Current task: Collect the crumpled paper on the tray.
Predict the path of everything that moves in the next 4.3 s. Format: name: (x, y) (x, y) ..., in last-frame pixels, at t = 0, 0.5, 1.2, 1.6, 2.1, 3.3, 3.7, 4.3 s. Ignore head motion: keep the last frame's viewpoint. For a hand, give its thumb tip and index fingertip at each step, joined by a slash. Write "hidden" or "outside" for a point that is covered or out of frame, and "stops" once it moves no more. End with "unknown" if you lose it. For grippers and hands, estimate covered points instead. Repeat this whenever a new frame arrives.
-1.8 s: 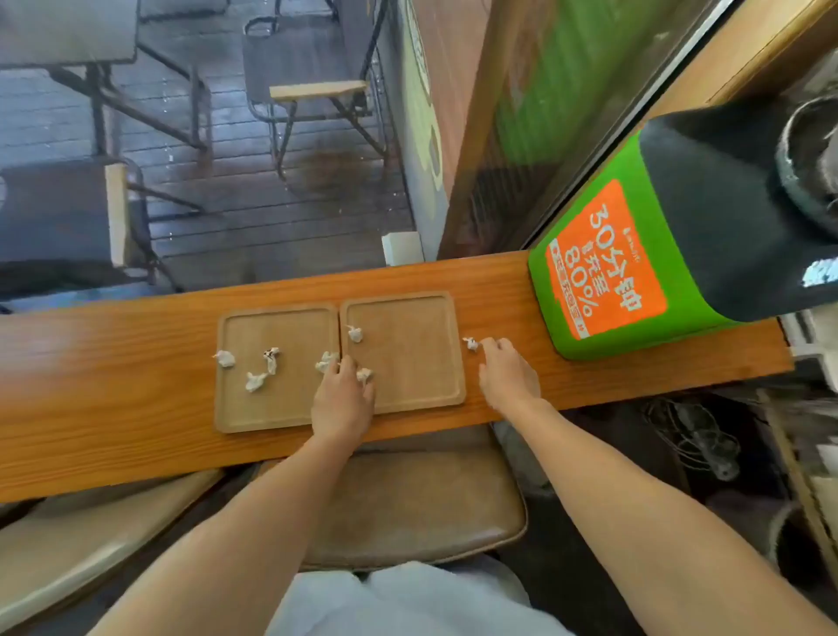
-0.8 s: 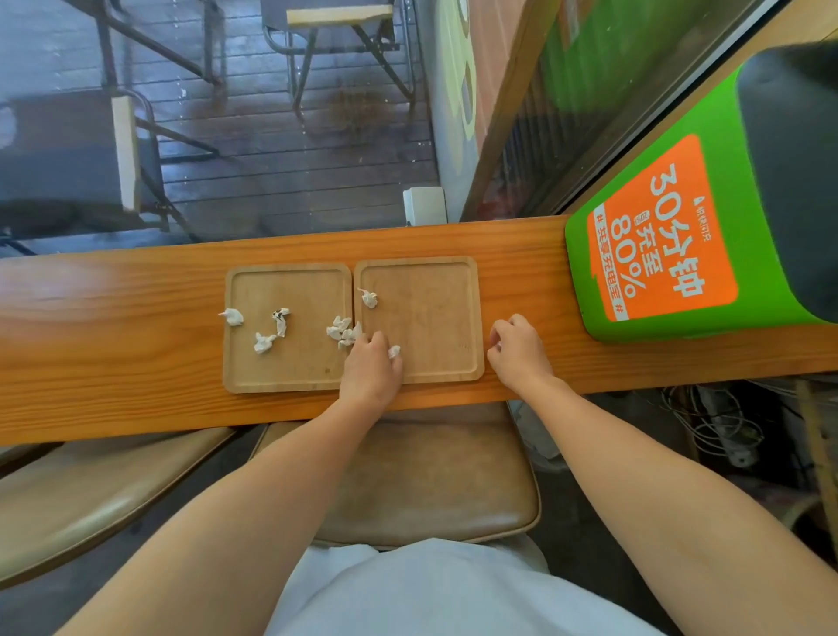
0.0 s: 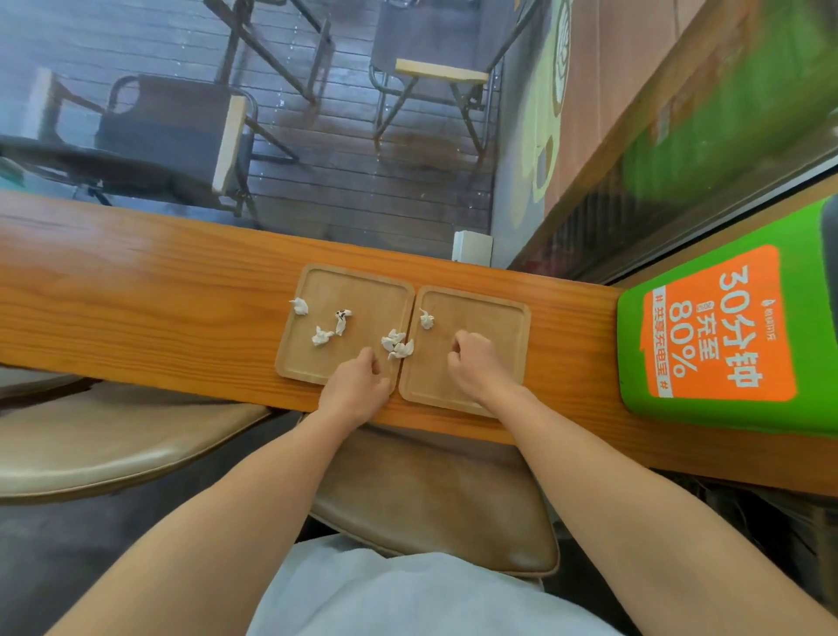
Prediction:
crumpled white paper ball: (393, 341) (393, 341) (393, 341) (393, 341) (388, 342) (391, 361) hidden hidden
crumpled white paper ball: (427, 320) (426, 320) (405, 323) hidden hidden hidden hidden hidden
left hand: (384, 376)/(379, 372) (409, 358)/(407, 347) (386, 365)/(376, 369) (368, 365)/(366, 370) (328, 361)/(333, 367) (324, 355)/(319, 356) (327, 363)/(323, 375) (323, 364)/(315, 395)
right hand: (458, 350)/(454, 359) (427, 323)/(429, 315) (409, 331)/(409, 311) (406, 320)/(412, 328) (412, 332)/(401, 338) (390, 362)/(396, 357) (394, 351)/(400, 350) (387, 369)/(394, 373)

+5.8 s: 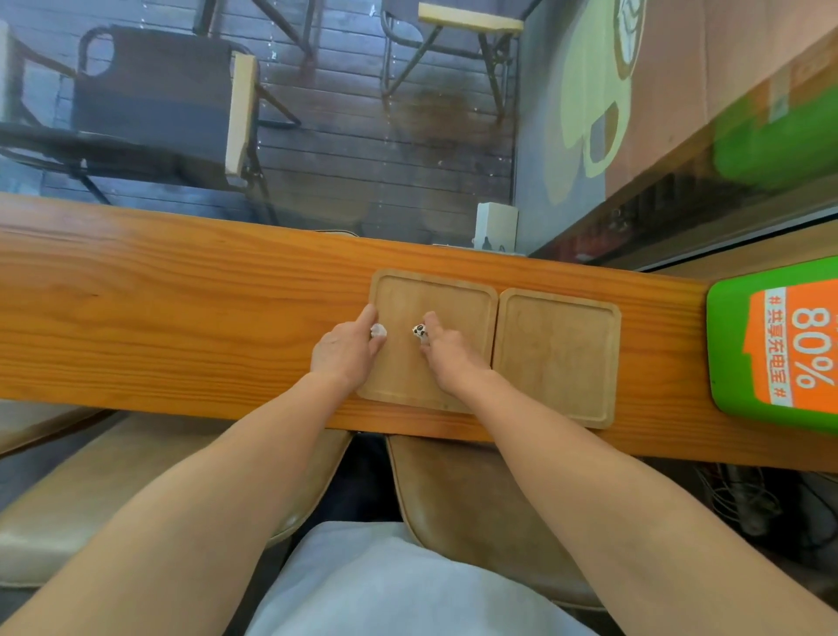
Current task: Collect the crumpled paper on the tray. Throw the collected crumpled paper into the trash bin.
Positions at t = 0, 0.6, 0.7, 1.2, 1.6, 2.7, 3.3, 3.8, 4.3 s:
crumpled paper with black print: (420, 333) (475, 360) (494, 363) hidden hidden hidden outside hidden hidden
left hand: (380, 329)/(371, 326) (407, 366)/(396, 362) (424, 375)/(423, 376) (518, 419)/(499, 456) (570, 507)/(547, 523) outside (698, 606)/(683, 598) (598, 490)/(597, 493) (576, 471)/(586, 455)
right hand: (423, 338)/(423, 327) (479, 365)/(480, 372) (497, 363)/(501, 377) (569, 408)/(579, 443) (638, 519)/(644, 560) outside outside (616, 510)/(620, 511) (595, 473)/(595, 473)

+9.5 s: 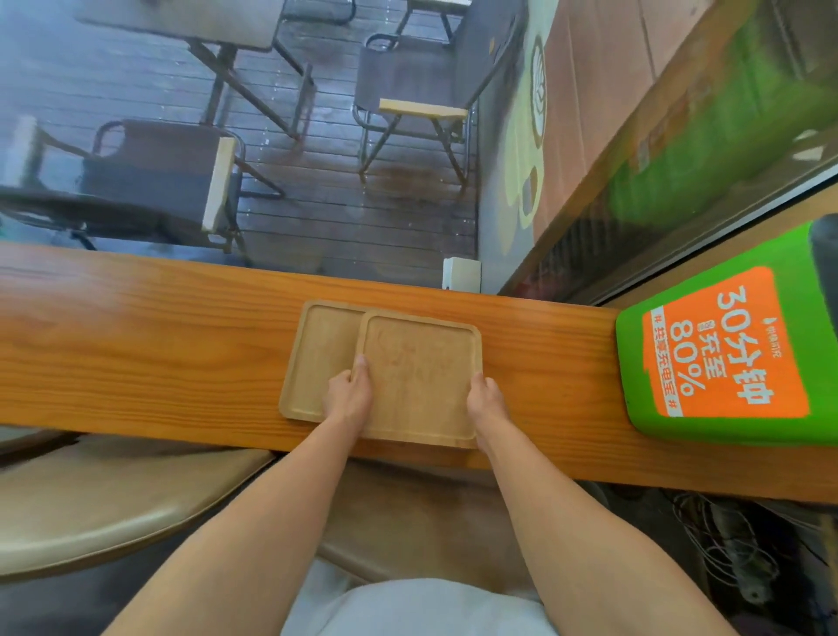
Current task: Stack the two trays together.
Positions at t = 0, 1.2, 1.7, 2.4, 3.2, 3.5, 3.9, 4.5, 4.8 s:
square wooden tray: (418, 378) (351, 359) (355, 360) (407, 387) (420, 404) (418, 390) (414, 379) (414, 480) (514, 561)
square wooden tray: (327, 361) hidden hidden hidden hidden hidden hidden (371, 566) (444, 633)
left hand: (358, 355)/(370, 381) (288, 368)/(285, 368) (289, 366)/(290, 361) (344, 368)/(343, 392) (371, 390)/(357, 405) (368, 371)/(367, 381) (363, 341)/(354, 352) (362, 417)/(363, 434) (490, 489)/(461, 480)
right hand: (482, 373)/(479, 380) (406, 375)/(417, 364) (413, 383)/(417, 378) (459, 378)/(474, 397) (473, 399)/(478, 411) (475, 388)/(471, 398) (482, 393)/(460, 393) (504, 512)/(502, 515) outside

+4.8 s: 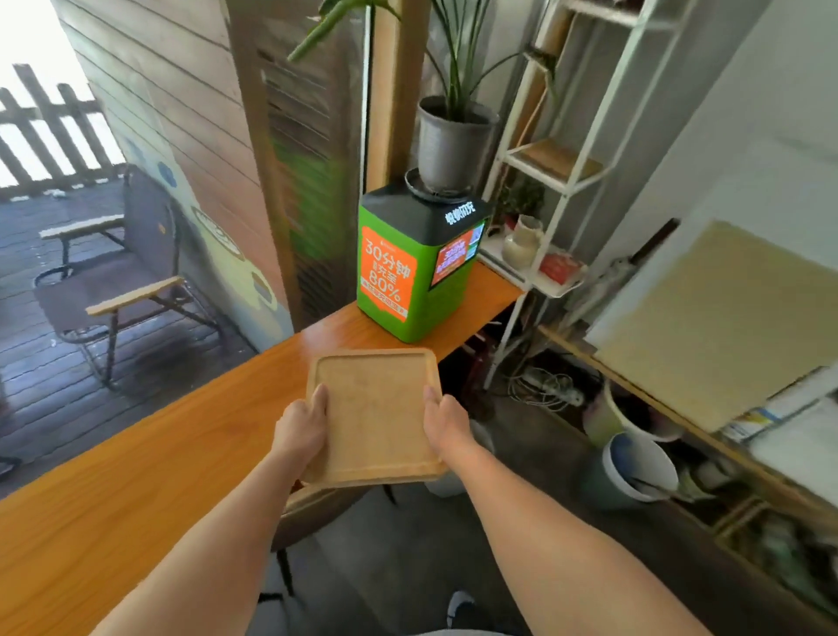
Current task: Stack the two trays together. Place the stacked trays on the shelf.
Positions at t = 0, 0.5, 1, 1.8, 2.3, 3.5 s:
square wooden tray: (375, 414) (616, 416) (683, 385) (647, 205) (610, 151) (561, 157)
square wooden tray: (375, 483) (604, 473) (668, 433) (632, 251) (617, 179) (578, 180)
left hand: (322, 380)/(321, 412) (583, 368)/(557, 386) (658, 336)/(627, 354) (622, 175)/(599, 196) (593, 138)/(584, 146) (552, 151)/(547, 157)
right hand: (430, 385)/(432, 408) (685, 412)/(665, 431) (753, 388)/(738, 406) (688, 190)/(675, 212) (626, 135)/(622, 153) (568, 142)/(563, 151)

